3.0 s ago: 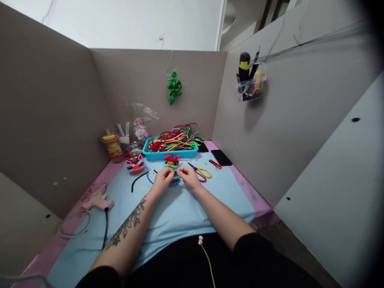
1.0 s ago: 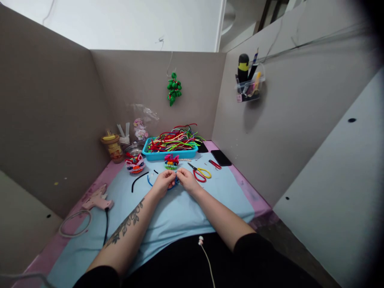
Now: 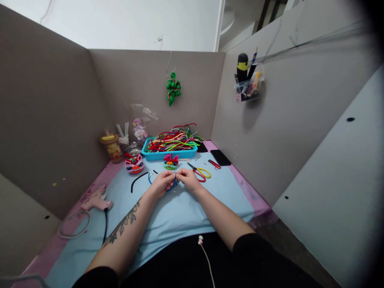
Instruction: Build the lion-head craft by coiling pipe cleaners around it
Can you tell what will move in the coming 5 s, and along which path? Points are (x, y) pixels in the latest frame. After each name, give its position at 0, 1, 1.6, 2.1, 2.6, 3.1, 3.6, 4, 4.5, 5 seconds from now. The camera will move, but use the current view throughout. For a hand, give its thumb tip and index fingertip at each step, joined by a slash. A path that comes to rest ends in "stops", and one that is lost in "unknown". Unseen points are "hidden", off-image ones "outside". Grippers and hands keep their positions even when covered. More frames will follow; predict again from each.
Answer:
long blue pipe cleaner: (150, 181) (147, 180) (143, 178) (134, 176) (126, 185) (125, 184) (127, 180) (121, 185) (127, 185) (131, 184)
red and yellow scissors: (199, 172) (199, 172) (198, 172) (199, 166) (188, 174) (181, 184) (181, 182) (175, 177) (199, 172) hidden
left hand: (176, 174)/(174, 177) (173, 174)/(171, 171) (167, 171)/(163, 169) (175, 180)/(176, 181) (163, 171)/(163, 169) (166, 172)/(166, 175) (167, 173)/(166, 175) (159, 173)/(157, 174) (159, 173)/(162, 171) (157, 174)/(160, 169)
right hand: (176, 176)/(178, 179) (197, 162)/(194, 166) (198, 175)/(202, 170) (200, 169)/(201, 167) (181, 176)/(186, 175) (175, 186)/(180, 185) (175, 185)/(180, 185) (170, 181)/(174, 181) (201, 175)/(204, 174) (172, 170)/(169, 170)

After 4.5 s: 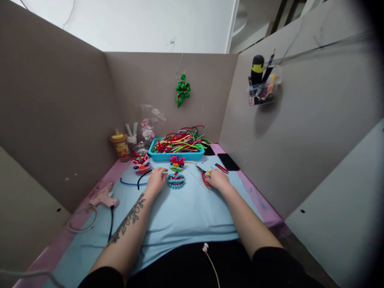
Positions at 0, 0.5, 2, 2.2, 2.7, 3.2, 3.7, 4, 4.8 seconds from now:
left hand: (165, 174)/(167, 172) (162, 174)/(166, 170) (179, 177)/(177, 180) (177, 176)/(175, 180) (177, 177)/(177, 176) (178, 181)/(177, 181) (178, 176)/(178, 176) (179, 179)/(180, 180) (178, 179)/(180, 176)
right hand: (207, 179)/(210, 178) (177, 171)/(175, 171) (178, 178)/(185, 176) (179, 178)/(181, 175) (179, 178)/(182, 182) (179, 181)/(182, 184) (183, 177)/(182, 180) (181, 180)/(177, 179) (181, 177)/(183, 180)

